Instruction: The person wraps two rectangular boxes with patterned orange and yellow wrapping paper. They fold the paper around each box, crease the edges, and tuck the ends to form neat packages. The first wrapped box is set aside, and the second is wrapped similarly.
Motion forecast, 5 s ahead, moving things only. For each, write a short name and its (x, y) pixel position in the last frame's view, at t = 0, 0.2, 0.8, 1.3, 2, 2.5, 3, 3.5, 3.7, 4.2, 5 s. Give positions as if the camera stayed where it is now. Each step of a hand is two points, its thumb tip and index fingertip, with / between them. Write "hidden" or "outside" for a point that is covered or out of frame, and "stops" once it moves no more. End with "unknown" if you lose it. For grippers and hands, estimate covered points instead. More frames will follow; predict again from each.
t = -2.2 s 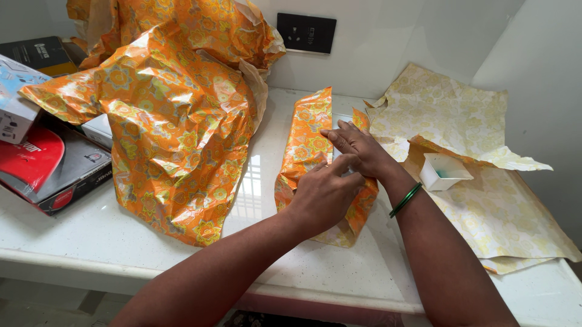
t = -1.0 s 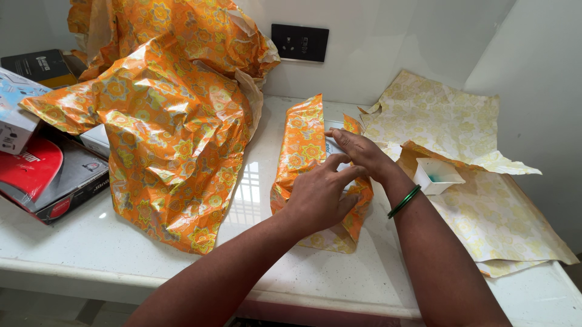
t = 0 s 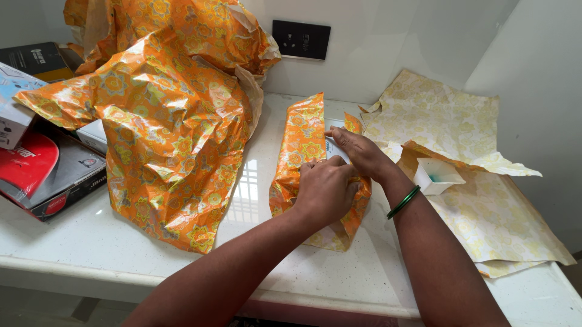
white rectangular box: (333, 152) (333, 148) (339, 166) (336, 172) (327, 176) (329, 173) (330, 170) stops
small orange floral wrapping sheet: (305, 154) (304, 153) (297, 155) (293, 156) (307, 153) (305, 165) (304, 159) stops
left hand: (357, 186)/(353, 178) (353, 182)/(345, 180) (349, 183)/(330, 118) (340, 186)/(327, 117) (308, 204)/(309, 174) (267, 187)/(286, 171) (288, 193)/(290, 190) (275, 213)/(283, 206) (274, 212)/(284, 201) (272, 220)/(282, 205) (274, 228)/(276, 216)
right hand: (336, 130)/(326, 134) (338, 131)/(325, 132) (334, 137)/(321, 134) (324, 152)/(324, 143) (319, 153)/(320, 139) (309, 165)/(321, 140) (312, 163)/(321, 138) stops

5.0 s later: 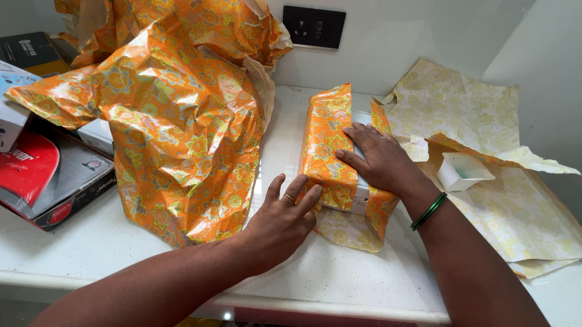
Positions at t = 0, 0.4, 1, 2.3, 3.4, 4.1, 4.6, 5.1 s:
left hand: (302, 230)/(302, 217) (307, 213)/(310, 200) (316, 204)/(317, 199) (334, 216)/(337, 209) (356, 215)/(365, 209) (359, 202)/(369, 189) (358, 200)/(372, 181) (357, 200)/(354, 154)

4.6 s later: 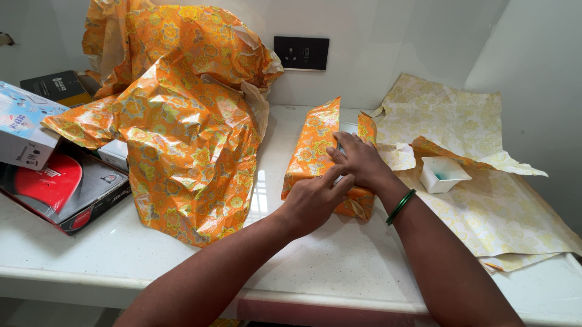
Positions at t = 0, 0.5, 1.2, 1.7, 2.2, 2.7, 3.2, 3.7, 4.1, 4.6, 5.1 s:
white rectangular box: (340, 156) (338, 166) (345, 152) (349, 152) (347, 150) (346, 145) stops
small orange floral wrapping sheet: (316, 153) (315, 150) (313, 149) (315, 149) (315, 150) (317, 148) (321, 141) (323, 147) stops
left hand: (340, 195)/(350, 177) (342, 196)/(337, 155) (342, 193)/(349, 161) (344, 196)/(344, 165) (345, 195)/(340, 161) (342, 196)/(337, 149) (333, 185)/(326, 154) (303, 200)/(312, 176) (304, 180)/(313, 163) (302, 162)/(290, 166) (299, 155)/(299, 175)
right hand: (328, 151)/(336, 134) (332, 151)/(334, 137) (364, 114)/(363, 107) (359, 210)/(371, 174) (359, 199)/(359, 161) (351, 200)/(339, 149) (351, 201)/(335, 161) stops

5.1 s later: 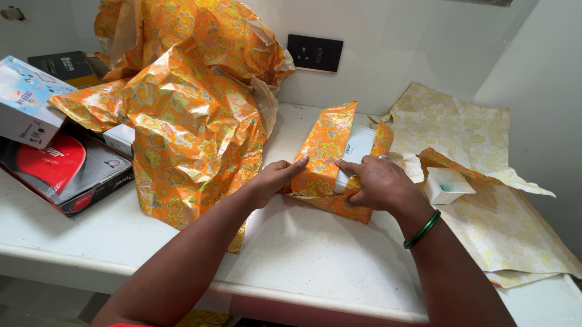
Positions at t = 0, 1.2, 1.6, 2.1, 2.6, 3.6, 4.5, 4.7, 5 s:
white rectangular box: (355, 151) (366, 146) (371, 149) (372, 154) (361, 157) (365, 158) (360, 156) stops
small orange floral wrapping sheet: (327, 153) (332, 137) (333, 139) (334, 142) (324, 143) (331, 156) (330, 143) stops
left hand: (302, 156)/(299, 177) (311, 195)/(306, 145) (309, 197)/(304, 143) (310, 197)/(305, 142) (316, 158)/(297, 101) (339, 113)/(331, 73) (330, 110)/(339, 77) (337, 102)/(334, 85) (343, 95)/(338, 88)
right hand: (351, 206)/(337, 163) (355, 208)/(340, 178) (360, 208)/(352, 183) (437, 102)/(416, 98) (399, 108)/(381, 109) (396, 110)/(379, 111) (414, 127)/(407, 102) (399, 126)/(393, 101) (396, 111)/(390, 107)

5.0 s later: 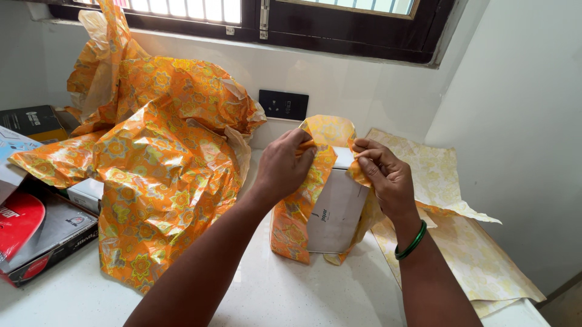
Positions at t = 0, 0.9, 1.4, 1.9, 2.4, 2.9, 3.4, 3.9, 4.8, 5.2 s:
left hand: (313, 148)/(308, 142) (306, 136)/(300, 136) (304, 137)/(300, 134) (306, 143)/(296, 131) (313, 145)/(293, 132) (312, 145)/(294, 134) (311, 147)/(294, 129) (312, 147)/(297, 132) (299, 158)/(304, 135) (296, 139)/(291, 133)
right hand: (363, 161)/(356, 157) (358, 158)/(365, 166) (374, 172)/(364, 151) (358, 174)/(355, 164) (365, 151)/(366, 150) (357, 157)/(374, 134) (356, 160)/(368, 160) (366, 168)/(365, 164) (365, 170)/(361, 167) (364, 172)/(359, 168)

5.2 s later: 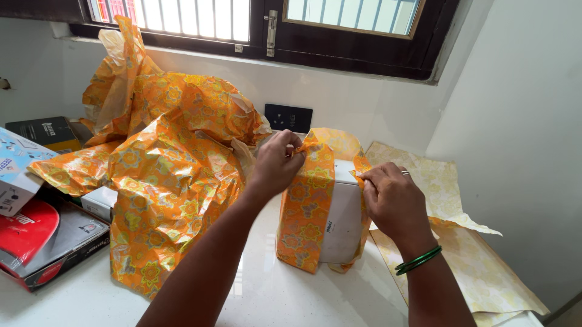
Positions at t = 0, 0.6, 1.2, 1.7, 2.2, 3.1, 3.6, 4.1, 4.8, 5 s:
left hand: (303, 153)/(298, 147) (309, 160)/(309, 153) (306, 166)/(303, 149) (313, 168)/(311, 155) (306, 157)/(305, 137) (305, 157)/(305, 146) (299, 162)/(308, 164) (310, 158)/(311, 150) (316, 162)/(322, 151) (315, 161)/(318, 151)
right hand: (368, 184)/(363, 179) (367, 185)/(363, 180) (367, 184)/(365, 180) (367, 183)/(364, 179) (367, 183)/(363, 179) (366, 184)/(363, 179) (365, 184)/(361, 179) (371, 178)/(369, 173) (366, 173)/(375, 135) (365, 173)/(373, 126)

